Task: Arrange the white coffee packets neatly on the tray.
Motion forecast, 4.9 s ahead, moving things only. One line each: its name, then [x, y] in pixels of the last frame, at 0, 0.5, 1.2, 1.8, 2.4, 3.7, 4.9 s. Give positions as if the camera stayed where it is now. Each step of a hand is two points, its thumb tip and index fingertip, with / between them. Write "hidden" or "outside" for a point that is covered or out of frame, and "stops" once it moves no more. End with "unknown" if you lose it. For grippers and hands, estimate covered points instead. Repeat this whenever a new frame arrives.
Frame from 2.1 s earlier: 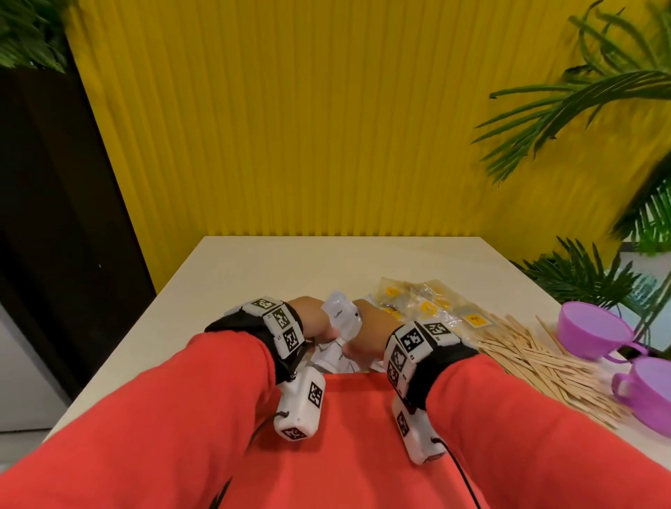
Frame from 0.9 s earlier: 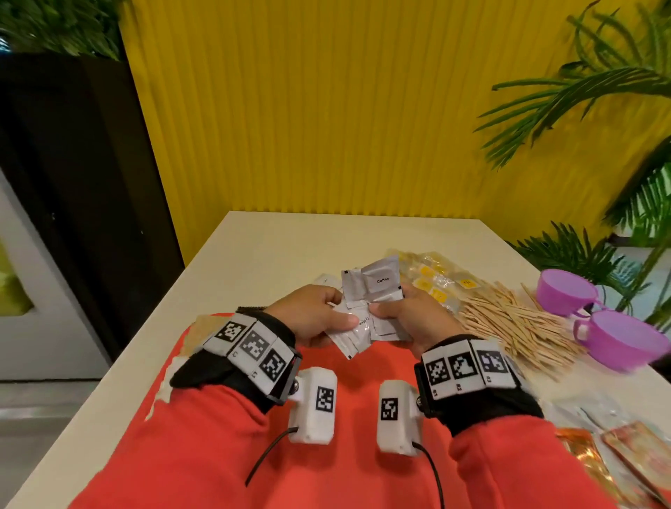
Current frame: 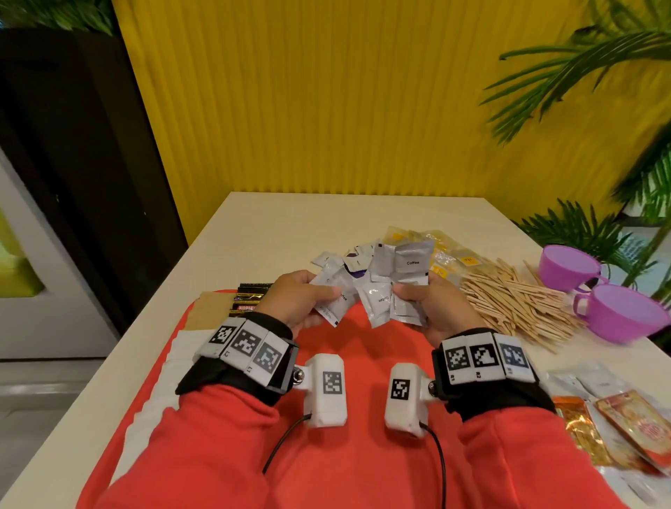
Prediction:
bunch of white coffee packets: [380, 283] [375, 281] [385, 265] [385, 259] [388, 260] [374, 267] [356, 272]
left hand: [340, 293]/[334, 286] [353, 297]/[347, 281] [341, 270]/[354, 249] [361, 299]/[360, 258] [356, 290]/[338, 273] [342, 289]/[340, 254] [342, 253]/[339, 230]
right hand: [389, 291]/[387, 273] [377, 288]/[369, 269] [388, 273]/[393, 257] [385, 270]/[387, 252] [386, 273]/[385, 253] [387, 276]/[385, 259] [357, 291]/[352, 273]

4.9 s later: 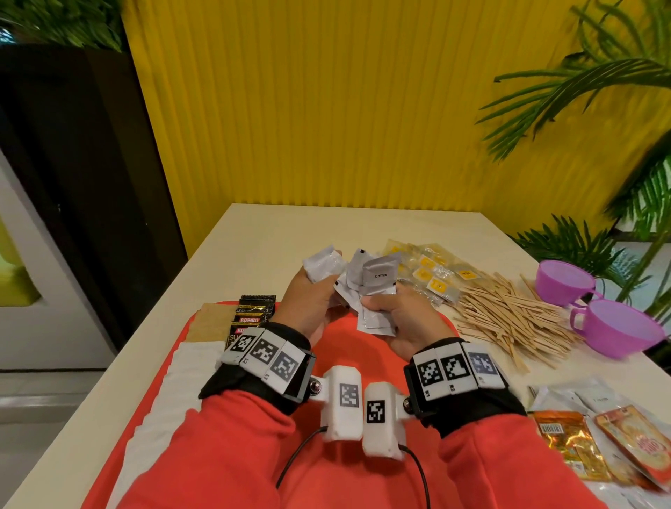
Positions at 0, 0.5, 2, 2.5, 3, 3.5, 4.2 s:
bunch of white coffee packets: [359, 285] [363, 290] [364, 296] [359, 296] [330, 291] [345, 295] [348, 301]
left hand: [345, 267]/[342, 245] [346, 278]/[353, 277] [353, 312]/[354, 299] [349, 311]/[358, 294] [339, 285]/[333, 256] [355, 297]/[358, 280] [365, 279]/[363, 302]
right hand: [359, 304]/[354, 287] [367, 306]/[358, 288] [373, 306]/[364, 293] [369, 308]/[364, 297] [348, 323]/[348, 309] [344, 294]/[358, 289] [377, 302]/[366, 302]

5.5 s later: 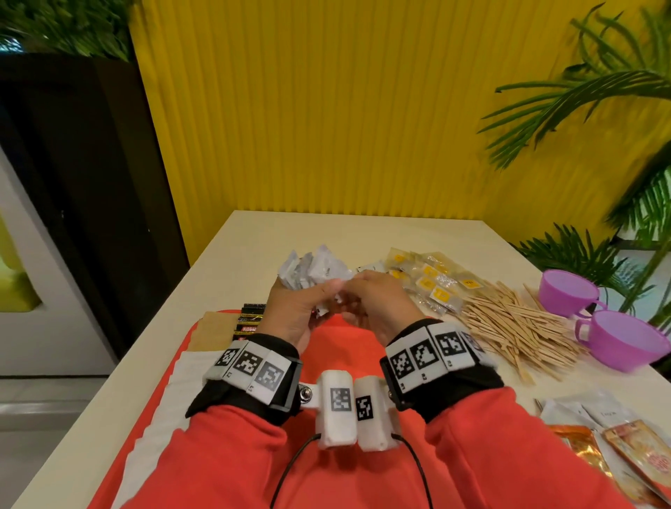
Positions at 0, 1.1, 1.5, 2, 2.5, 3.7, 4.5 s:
bunch of white coffee packets: [312, 273] [277, 258] [280, 258] [284, 266] [309, 280] [248, 328] [261, 383]
small bunch of white coffee packets: hidden [375, 305] [376, 304] [358, 267] [347, 290] [280, 337] hidden
left hand: [338, 283]/[309, 250] [298, 261]/[282, 242] [302, 261]/[288, 242] [307, 267]/[299, 255] [331, 285]/[330, 273] [278, 308]/[284, 307] [290, 394]/[302, 369]
right hand: [339, 290]/[346, 289] [386, 308]/[390, 299] [386, 307]/[391, 296] [364, 268]/[365, 262] [338, 291]/[342, 286] [283, 338]/[275, 334] [256, 415]/[242, 357]

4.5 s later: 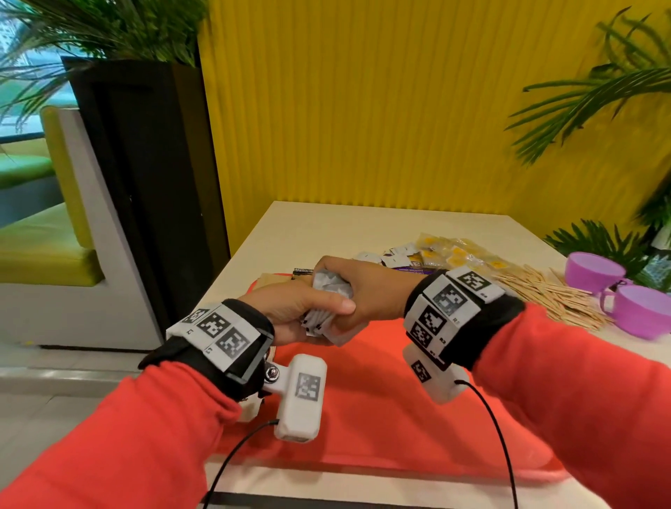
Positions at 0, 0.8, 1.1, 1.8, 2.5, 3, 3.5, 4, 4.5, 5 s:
bunch of white coffee packets: [329, 304] [309, 336] [303, 334] [315, 320] [317, 328] [319, 335] [321, 333] [319, 331] [318, 335] [314, 337]
red plastic tray: [383, 378] [373, 373] [368, 371] [364, 349] [344, 341] stops
right hand: [325, 328]/[313, 285] [308, 361]/[305, 328] [295, 355]/[291, 309] [311, 338]/[307, 299] [318, 321]/[315, 289] [322, 342]/[310, 290] [327, 358]/[338, 312] [322, 296]/[318, 303] [323, 276]/[313, 297] [320, 278]/[314, 298]

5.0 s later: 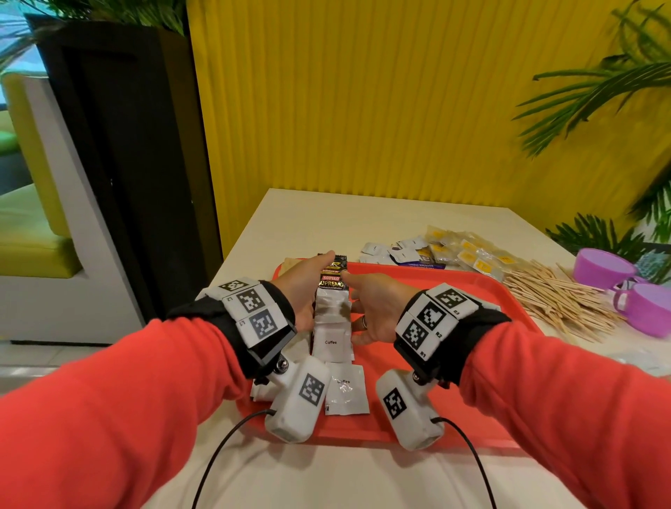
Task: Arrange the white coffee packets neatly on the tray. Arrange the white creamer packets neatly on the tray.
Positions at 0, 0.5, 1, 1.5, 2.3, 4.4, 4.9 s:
left hand: [334, 255]/[343, 281] [341, 272]/[341, 277] [315, 344]/[312, 330] [309, 327]/[307, 322] [344, 259]/[346, 276] unknown
right hand: [338, 277]/[330, 298] [349, 327]/[356, 332] [348, 403]/[358, 382] [326, 373]/[361, 363] [345, 278]/[337, 307] [419, 281]/[411, 277] [419, 288]/[412, 285]

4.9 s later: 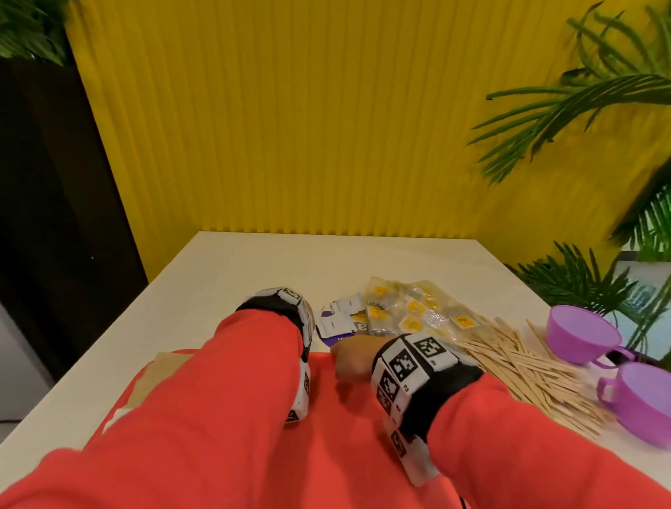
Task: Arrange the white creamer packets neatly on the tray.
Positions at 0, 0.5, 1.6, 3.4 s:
bunch of white creamer packets: [338, 320] [331, 312] [369, 278] [381, 288]
white creamer packet: hidden hidden [345, 257] [351, 294]
right hand: [340, 382]/[336, 371] [352, 315]/[349, 308] [373, 284]/[370, 280] [391, 301]/[374, 284]

